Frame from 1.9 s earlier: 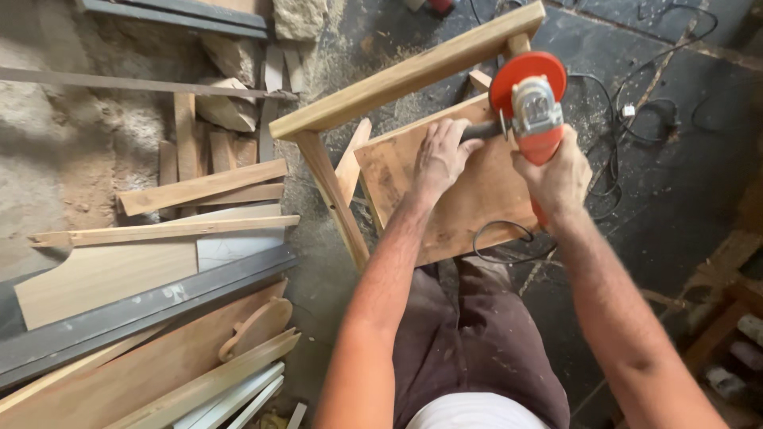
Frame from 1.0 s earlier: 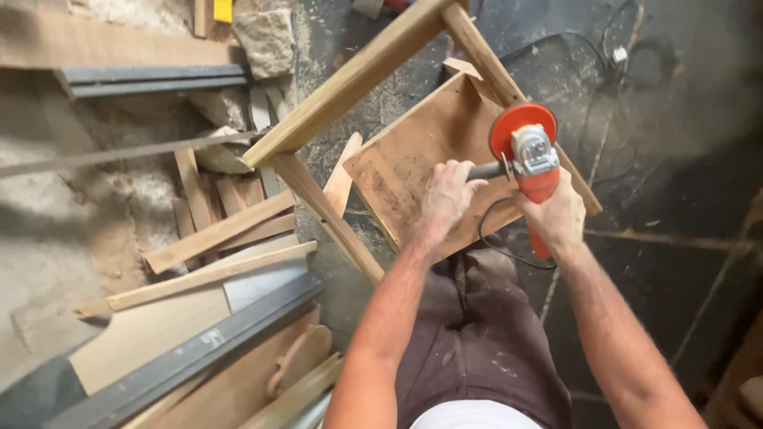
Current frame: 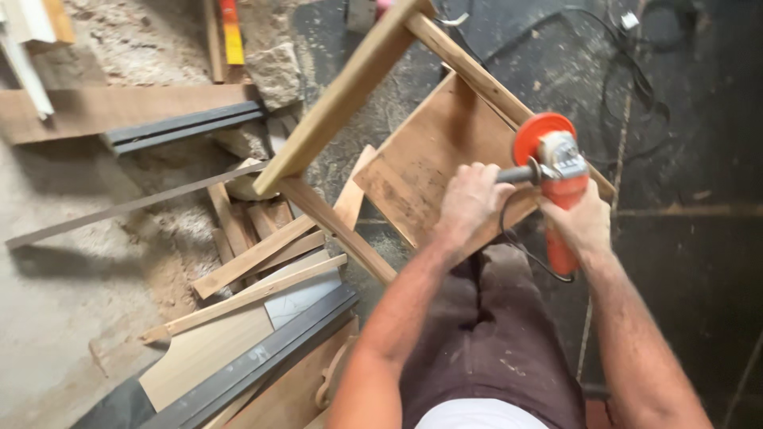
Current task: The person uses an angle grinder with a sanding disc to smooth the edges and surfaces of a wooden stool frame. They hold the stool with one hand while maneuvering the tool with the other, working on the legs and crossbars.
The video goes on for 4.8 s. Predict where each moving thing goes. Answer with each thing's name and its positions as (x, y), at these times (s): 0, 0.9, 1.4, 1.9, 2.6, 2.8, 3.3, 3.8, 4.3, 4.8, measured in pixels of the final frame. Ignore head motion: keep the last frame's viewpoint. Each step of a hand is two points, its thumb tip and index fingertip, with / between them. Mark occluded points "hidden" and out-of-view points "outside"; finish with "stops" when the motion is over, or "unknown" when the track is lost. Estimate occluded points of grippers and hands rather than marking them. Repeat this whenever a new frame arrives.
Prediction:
orange angle grinder: (561, 176) (535, 151) (652, 246) (589, 163) (499, 100) (497, 99) (531, 127) (499, 104) (515, 117) (621, 213)
left hand: (513, 189)/(493, 180) (492, 168)/(465, 164) (589, 182)/(582, 181) (364, 97)/(346, 66) (377, 112)/(357, 95) (378, 115)/(358, 95) (378, 115)/(357, 95) (379, 118)/(359, 96) (380, 119)/(360, 99) (374, 111)/(357, 96)
right hand: (542, 200)/(574, 180) (520, 179)/(541, 150) (640, 257)/(637, 248) (588, 171)/(577, 165) (500, 112)/(494, 110) (497, 112)/(490, 109) (533, 139)/(521, 138) (499, 112)/(488, 110) (512, 126)/(504, 128) (617, 216)/(610, 225)

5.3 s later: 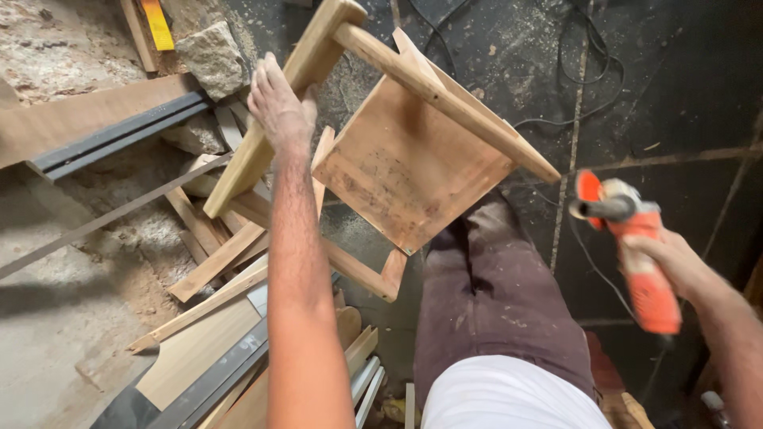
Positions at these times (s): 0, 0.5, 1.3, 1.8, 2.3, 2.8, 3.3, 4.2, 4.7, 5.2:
orange angle grinder: (632, 232) (521, 137) (611, 209) (659, 245) (689, 208) (676, 149) (684, 192) (694, 223) (613, 59) (639, 95)
wooden stool frame: (411, 161) (409, 163) (407, 162) (444, 165) (449, 177) (471, 189) (481, 197) (473, 189) (462, 192) (465, 188)
left hand: (313, 88)/(264, 51) (397, 249)/(379, 229) (405, 266)/(397, 252) (410, 266)/(380, 258) (411, 256)/(389, 265) (418, 248)/(390, 254) (424, 242)/(396, 246) (422, 242)/(396, 249) stops
right hand: (629, 240)/(622, 241) (509, 155)/(512, 145) (599, 210)/(595, 214) (648, 273)/(676, 238) (704, 231)/(703, 187) (703, 169)/(729, 124) (709, 216)/(739, 175) (719, 251)/(712, 204) (644, 96)/(662, 29) (666, 118)/(695, 75)

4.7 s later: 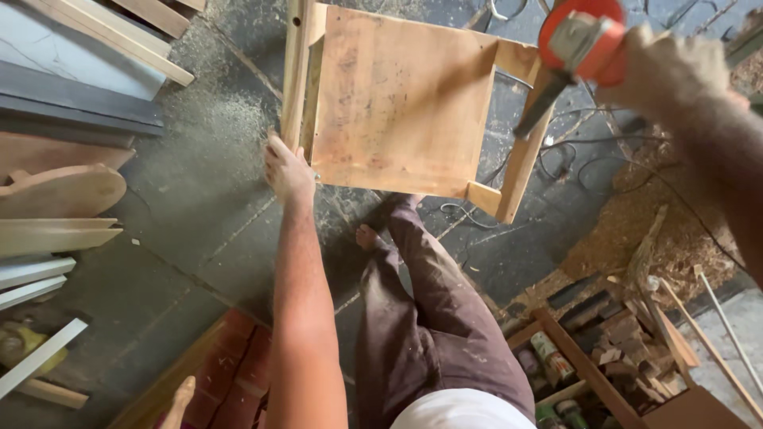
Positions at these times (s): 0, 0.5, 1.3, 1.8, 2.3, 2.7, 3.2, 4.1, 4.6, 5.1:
orange angle grinder: (608, 52) (605, 91) (564, 239) (620, 110) (600, 138) (537, 291) (527, 230) (579, 137) (569, 171) outside
wooden stool frame: (402, 105) (407, 102) (419, 97) (419, 99) (420, 98) (413, 112) (399, 111) (397, 92) (398, 64) (408, 59)
right hand: (604, 96)/(647, 52) (610, 117)/(642, 98) (573, 265)/(580, 227) (622, 138)/(642, 99) (612, 164)/(633, 131) (547, 310)/(553, 284) (531, 251)/(543, 227) (602, 149)/(624, 126) (574, 193)/(595, 154) outside

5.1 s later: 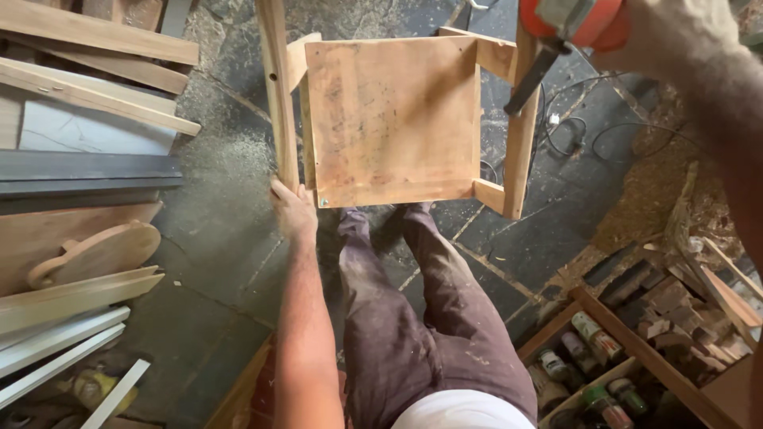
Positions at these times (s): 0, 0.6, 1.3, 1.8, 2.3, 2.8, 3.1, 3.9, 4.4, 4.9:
orange angle grinder: (598, 18) (529, 287) (339, 222) (273, 223) (249, 151) (210, 46) (241, 144) (259, 232) (249, 93) (269, 201)
wooden stool frame: (395, 120) (385, 124) (336, 98) stops
left hand: (304, 185)/(271, 174) (300, 190)/(280, 193) (248, 245)/(254, 240) (224, 253)/(223, 240) (194, 189)/(190, 171) (121, 62)/(120, 41) (180, 174)/(175, 156) (211, 261)/(211, 246) (178, 113)/(177, 90) (219, 228)/(217, 211)
right hand: (600, 53)/outside (534, 312)/(543, 273) (323, 242)/(349, 219) (276, 245)/(288, 210) (251, 180)/(265, 143) (207, 67)/(221, 32) (243, 166)/(252, 131) (262, 255)/(275, 222) (241, 118)/(254, 82) (265, 224)/(280, 196)

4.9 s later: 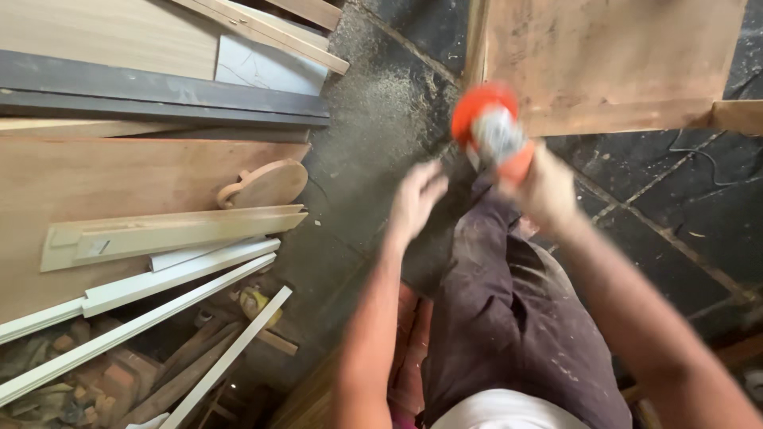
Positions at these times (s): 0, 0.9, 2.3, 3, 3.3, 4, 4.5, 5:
orange angle grinder: (505, 153) (474, 179) (480, 87) (495, 238) (559, 240) (665, 252) (684, 256) (599, 253)
left hand: (444, 183)/(438, 165) (438, 185)/(425, 172) (418, 92)/(408, 82) (441, 262)/(430, 245) (505, 282)/(487, 252) (599, 314)/(629, 291) (601, 320)/(653, 322) (537, 315)/(575, 317)
right hand: (498, 179)/(521, 145) (461, 196)/(468, 172) (465, 115)/(477, 91) (481, 254)/(497, 226) (548, 260)/(553, 232) (666, 242)/(634, 230) (683, 254)/(643, 236) (602, 250)/(569, 236)

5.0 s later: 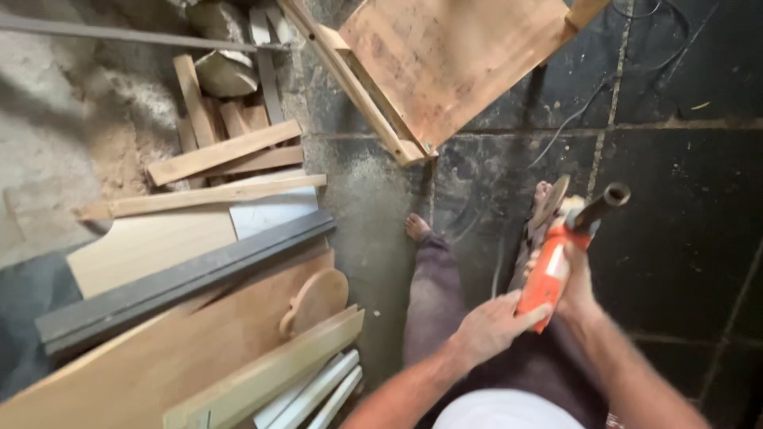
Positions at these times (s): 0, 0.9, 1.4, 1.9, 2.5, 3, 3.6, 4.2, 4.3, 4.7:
orange angle grinder: (560, 244) (449, 214) (440, 212) (429, 218) (454, 204) (462, 199) (446, 210) (466, 201) (462, 202) (426, 210)
wooden stool frame: (451, 42) (446, 71) (448, 75) (454, 75) (463, 72) (466, 67) (460, 64) (459, 62) (460, 61) (468, 51)
left hand: (525, 319)/(552, 309) (411, 70)/(409, 39) (413, 67)/(409, 38) (415, 65)/(410, 37) (422, 65)/(419, 38) (423, 64)/(420, 37) (420, 64)/(417, 38) (418, 64)/(417, 37) (418, 65)/(419, 40) (422, 66)/(424, 41)
right hand: (569, 241)/(542, 240) (437, 228)/(441, 211) (431, 222)/(432, 210) (422, 231)/(426, 211) (446, 213)/(442, 205) (455, 208)/(452, 200) (440, 221)/(440, 202) (462, 215)/(454, 189) (457, 214)/(451, 195) (414, 223)/(419, 208)

